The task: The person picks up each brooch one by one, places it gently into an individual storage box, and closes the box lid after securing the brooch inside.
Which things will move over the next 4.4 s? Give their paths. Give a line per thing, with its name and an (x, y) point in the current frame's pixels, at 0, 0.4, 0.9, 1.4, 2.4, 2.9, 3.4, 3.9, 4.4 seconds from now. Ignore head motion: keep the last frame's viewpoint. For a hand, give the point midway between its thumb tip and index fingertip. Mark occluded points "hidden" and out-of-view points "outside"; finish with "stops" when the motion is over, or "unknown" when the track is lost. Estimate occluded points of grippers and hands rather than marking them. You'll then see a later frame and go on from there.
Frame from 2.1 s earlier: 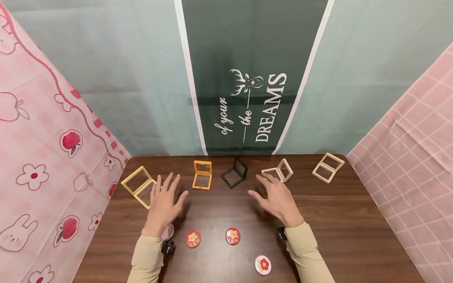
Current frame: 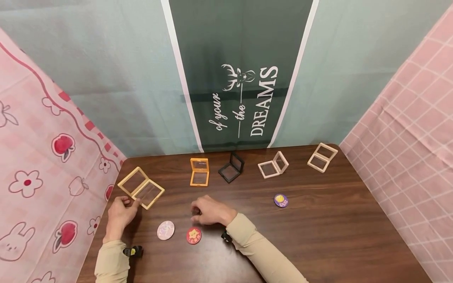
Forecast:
large pale yellow frame box: (142, 188) (141, 188) (141, 188) (141, 188) (142, 188) (146, 194) (153, 198) (163, 203) (168, 207)
pale pink round brooch: (166, 230) (166, 230) (166, 230) (165, 231) (166, 228) (169, 224) (171, 219) (173, 210) (170, 213)
left hand: (134, 201) (132, 197) (132, 195) (133, 194) (134, 195) (137, 199) (146, 202) (155, 205) (159, 209)
right hand: (195, 220) (188, 225) (173, 235) (169, 236) (173, 225) (174, 221) (175, 216) (178, 206) (175, 209)

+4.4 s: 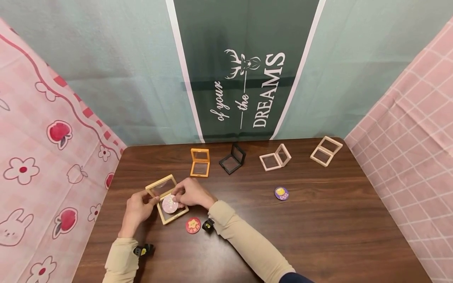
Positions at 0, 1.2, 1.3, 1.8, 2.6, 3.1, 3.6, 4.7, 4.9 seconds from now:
large pale yellow frame box: (167, 199) (166, 201) (166, 202) (166, 201) (162, 202) (164, 205) (165, 208) stops
left hand: (159, 200) (158, 203) (159, 202) (158, 204) (152, 197) (149, 195) (153, 205) (165, 227) (166, 228)
right hand: (175, 200) (175, 203) (176, 203) (177, 206) stops

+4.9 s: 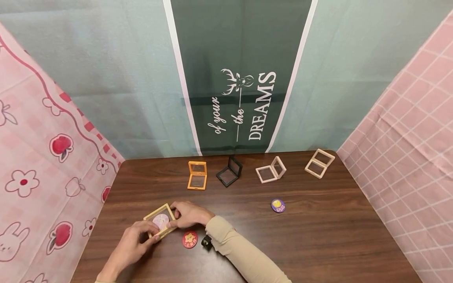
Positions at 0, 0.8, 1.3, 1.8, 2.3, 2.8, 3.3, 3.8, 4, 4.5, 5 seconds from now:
left hand: (162, 240) (162, 241) (162, 243) (162, 238) (168, 213) (177, 191) (184, 177) (192, 171) (195, 172) (196, 174) (193, 178)
right hand: (171, 220) (173, 221) (173, 222) (174, 223) (189, 228) (194, 234) (193, 239) (194, 242) (195, 242) (196, 239) (195, 238)

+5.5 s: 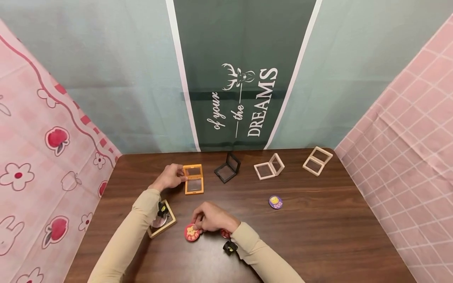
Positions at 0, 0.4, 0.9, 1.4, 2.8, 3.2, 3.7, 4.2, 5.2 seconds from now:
orange frame box: (194, 179) (194, 184) (194, 189) (194, 195) stops
red brooch with yellow star: (193, 233) (193, 225) (195, 216) (194, 209) (195, 201) stops
left hand: (190, 179) (190, 184) (190, 190) (190, 194) (189, 195) (189, 195) (189, 196) (190, 195) (193, 185)
right hand: (196, 230) (198, 223) (200, 214) (200, 207) (203, 201) (203, 200) (204, 201) (205, 204) (205, 205)

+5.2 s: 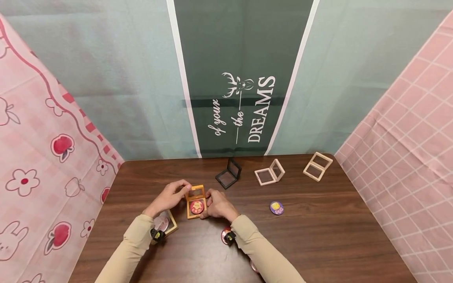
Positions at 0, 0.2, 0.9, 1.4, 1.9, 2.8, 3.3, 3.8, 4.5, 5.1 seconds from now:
left hand: (194, 190) (194, 191) (193, 192) (194, 194) (194, 198) (198, 214) (199, 217) (197, 221) stops

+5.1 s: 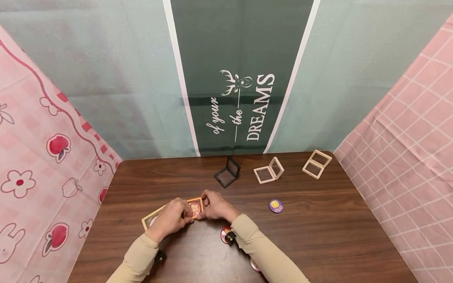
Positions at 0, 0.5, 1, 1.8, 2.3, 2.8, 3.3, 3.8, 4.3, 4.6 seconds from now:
left hand: (195, 222) (195, 222) (201, 209) (220, 182) (225, 167) (231, 162) (231, 164) (230, 167) (227, 169) (225, 172)
right hand: (203, 212) (203, 211) (212, 214) (228, 231) (230, 236) stops

